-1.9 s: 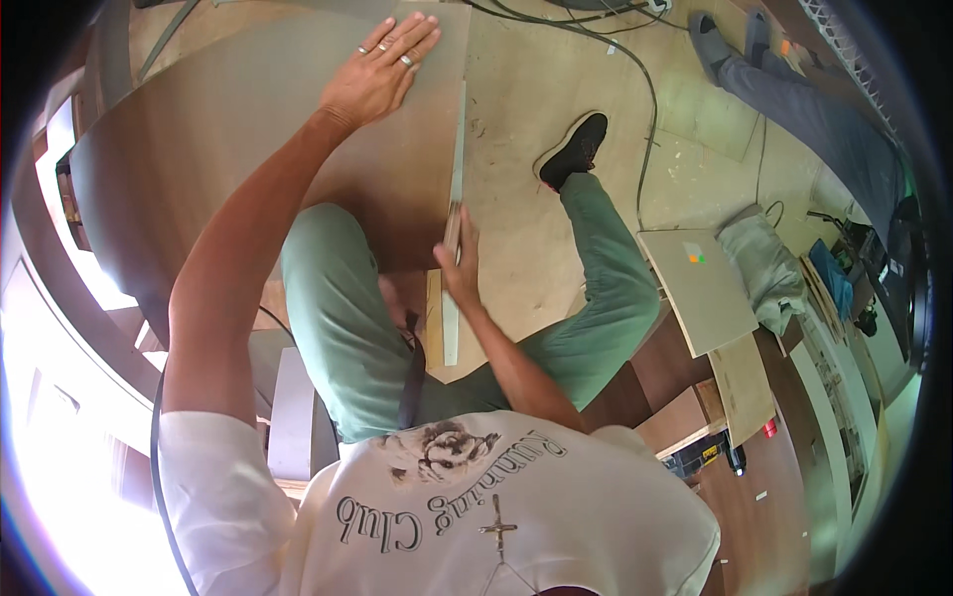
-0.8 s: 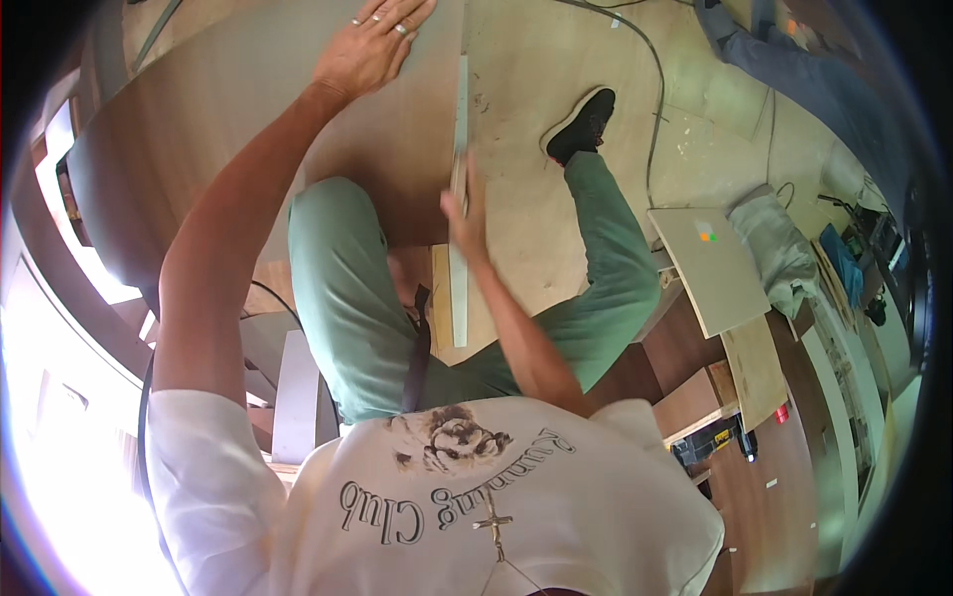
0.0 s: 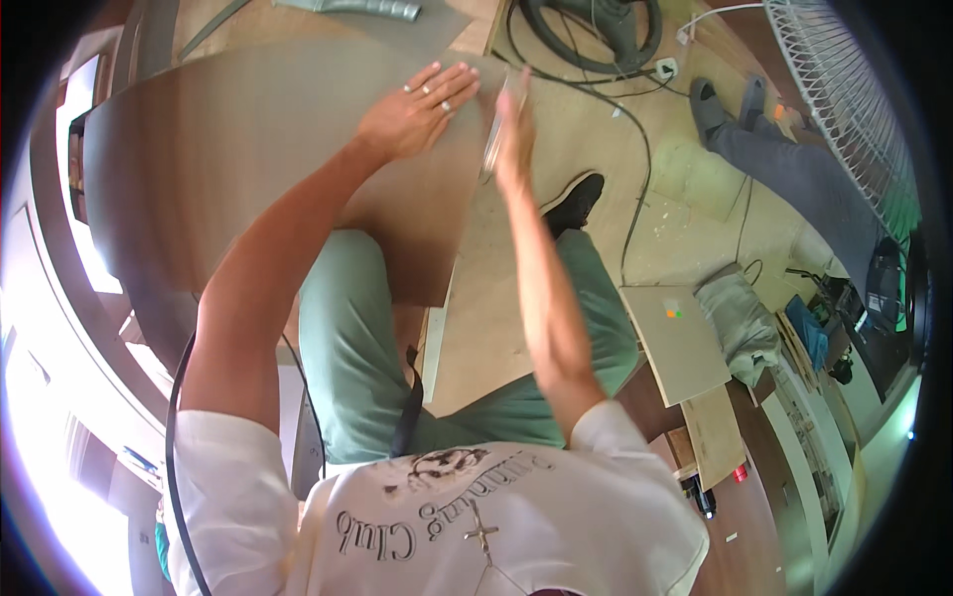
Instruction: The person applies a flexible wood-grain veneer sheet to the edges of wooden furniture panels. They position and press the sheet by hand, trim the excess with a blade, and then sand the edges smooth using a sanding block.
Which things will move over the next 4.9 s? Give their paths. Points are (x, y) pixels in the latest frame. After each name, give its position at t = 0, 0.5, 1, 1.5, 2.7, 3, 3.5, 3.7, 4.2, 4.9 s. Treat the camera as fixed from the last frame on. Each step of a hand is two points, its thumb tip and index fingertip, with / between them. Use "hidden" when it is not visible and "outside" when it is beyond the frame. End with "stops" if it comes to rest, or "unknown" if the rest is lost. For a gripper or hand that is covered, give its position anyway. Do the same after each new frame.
sanding block: (497, 131) (494, 182) (480, 159) (522, 85) (466, 241) (453, 294) (455, 250) (505, 107) (501, 121) (521, 77)
right hand: (499, 105)/(521, 85) (482, 150)/(506, 125) (487, 119)/(510, 104) (513, 68)/(539, 58) (448, 241)/(478, 211) (437, 274)/(474, 239) (446, 244)/(478, 212) (493, 109)/(519, 92) (486, 118)/(516, 95) (496, 72)/(520, 52)

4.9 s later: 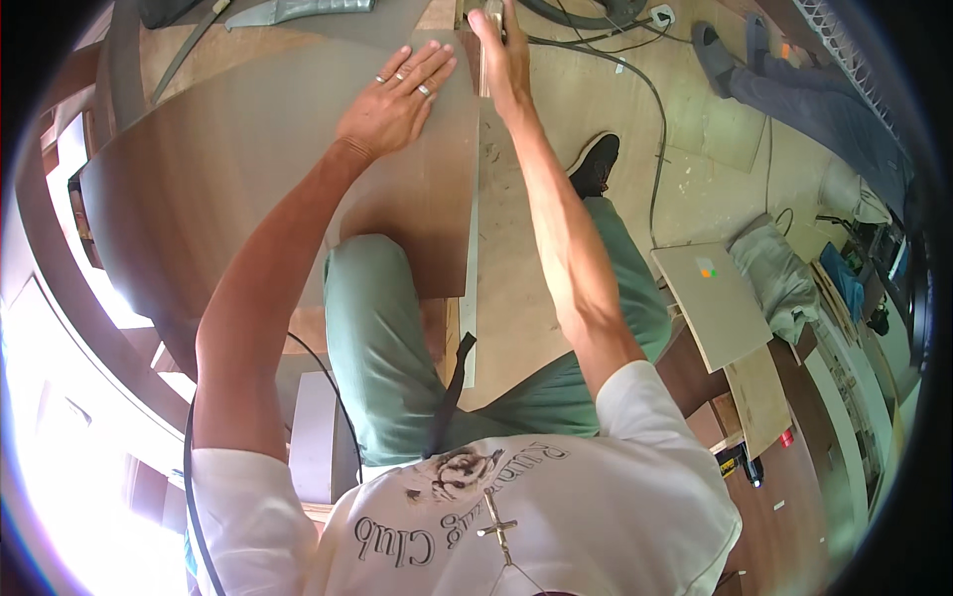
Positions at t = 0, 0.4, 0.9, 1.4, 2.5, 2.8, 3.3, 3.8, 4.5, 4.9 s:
sanding block: (490, 45) (481, 61) (474, 119) (484, 55) (474, 182) (471, 205) (481, 139) (491, 57) (472, 186) (477, 94)
right hand: (459, 45)/(484, 19) (478, 40)/(497, 28) (461, 84)/(486, 67) (461, 37)/(489, 11) (454, 211)/(487, 161) (456, 219)/(483, 174) (460, 171)/(487, 128) (471, 52)/(502, 27) (489, 154)/(480, 131) (499, 76)/(488, 67)

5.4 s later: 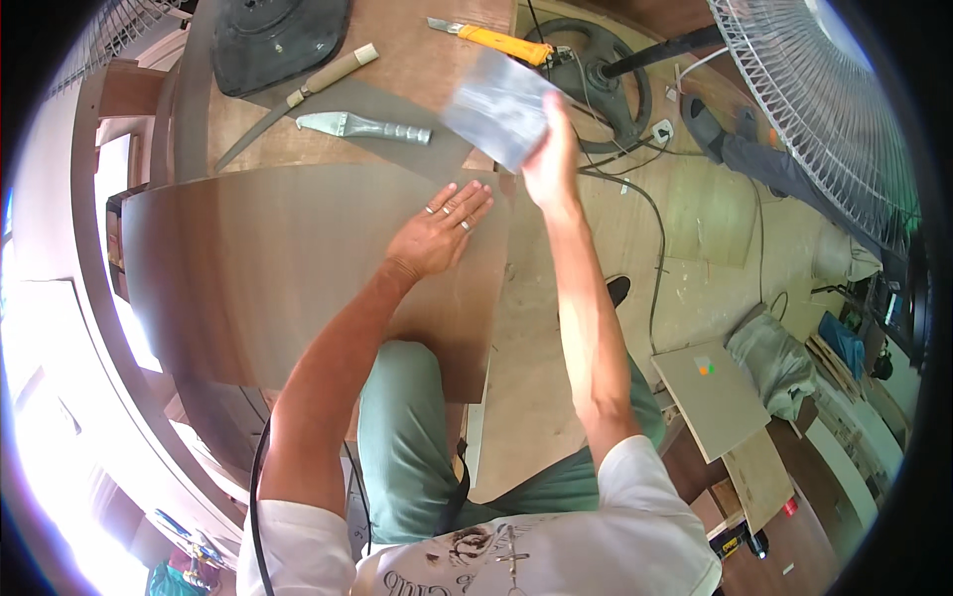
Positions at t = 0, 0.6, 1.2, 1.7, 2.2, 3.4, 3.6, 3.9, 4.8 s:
sanding block: (499, 109) (477, 88) (525, 299) (501, 275) (503, 276) (507, 251) (524, 215) (512, 250) (492, 336)
right hand: (551, 101)/(526, 89) (462, 94)/(482, 42) (534, 289)/(537, 258) (503, 255)/(514, 229) (498, 260)/(512, 233) (501, 232)/(520, 202) (508, 212)/(523, 185) (507, 239)/(523, 207) (487, 329)/(506, 298)

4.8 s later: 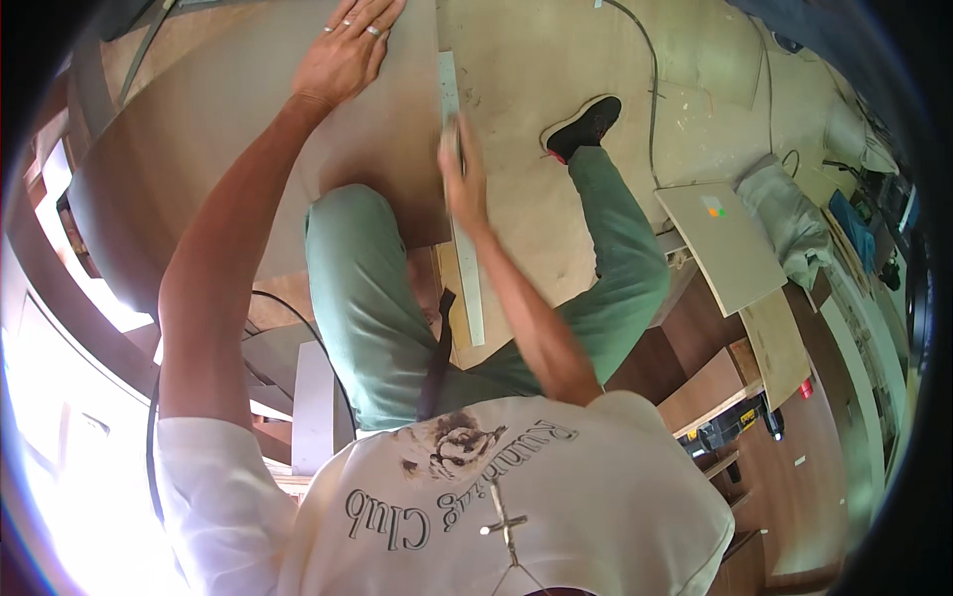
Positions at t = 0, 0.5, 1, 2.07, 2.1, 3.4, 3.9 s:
sanding block: (451, 158) (458, 135) (454, 40) (453, 23) (457, 3) (440, 97) (442, 70)
right hand: (440, 151)/(463, 113) (444, 145)/(465, 109) (442, 43)/(463, 16) (432, 4)/outside outside (436, 111)/(458, 72) (431, 82)/(457, 45)

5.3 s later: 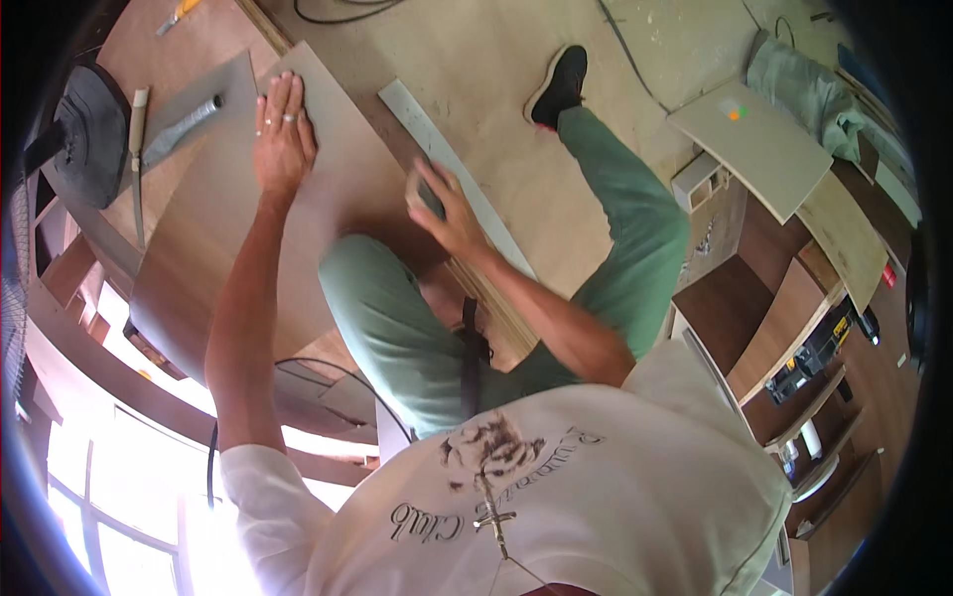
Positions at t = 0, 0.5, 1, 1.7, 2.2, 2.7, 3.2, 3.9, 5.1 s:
sanding block: (424, 195) (330, 37) outside (188, 37) stops
left hand: (299, 109)/(297, 73) (312, 113)/(306, 72) (315, 108)/(308, 67) (318, 112)/(312, 74) (313, 114)/(312, 77) (275, 180)/(284, 152) (341, 257)/(338, 229) (480, 225)/(484, 197) (466, 407)/(461, 363)
right hand: (418, 220)/(428, 172) (301, 60)/(318, 13) (259, 32)/outside (365, 52)/(370, 14) (385, 143)/(392, 97) (614, 243)/(654, 209) (662, 295)/(640, 257) (652, 191)/(648, 159) (741, 168)/(726, 152)

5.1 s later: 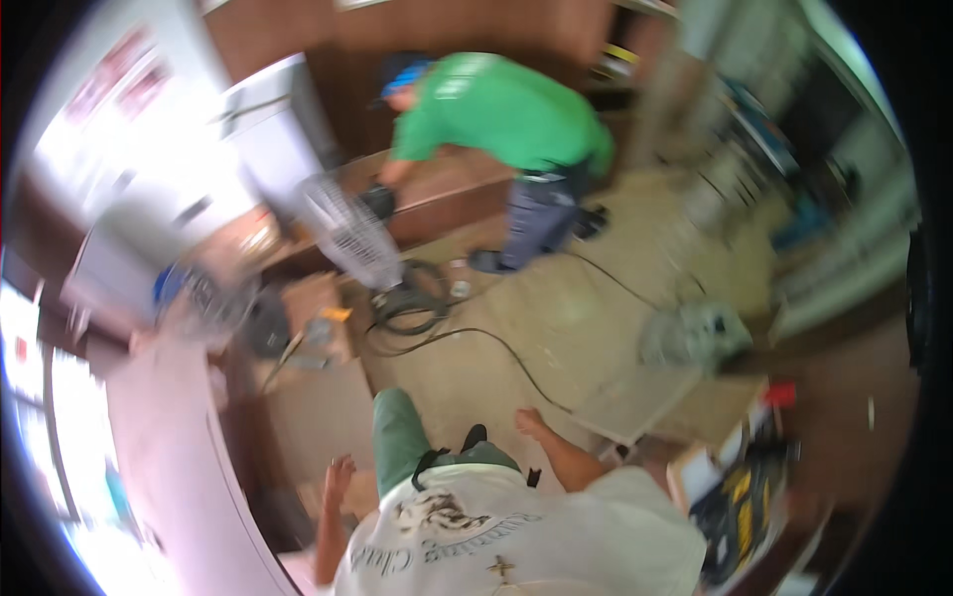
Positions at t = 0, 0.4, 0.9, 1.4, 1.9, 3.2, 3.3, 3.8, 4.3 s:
narrow wood-grain veneer strip: (253, 109) (253, 109) (253, 109) (266, 115) (411, 80) (721, 203) (718, 192) (683, 137) (621, 123)
left hand: (349, 460)/(356, 454) (356, 465)/(361, 465) (324, 370)/(327, 368) (335, 428)/(341, 434) (347, 353)/(357, 354) (703, 207)/(703, 208) (703, 198)/(703, 199) (659, 140)/(651, 134) (598, 136)/(590, 139)
right hand: (517, 415)/(519, 413) (492, 356)/(495, 356) (311, 114)/(308, 101) (297, 112)/(295, 107) (475, 98)/(471, 94) (741, 225)/(747, 219) (722, 205)/(725, 195) (683, 146)/(679, 142) (640, 122)/(636, 120)

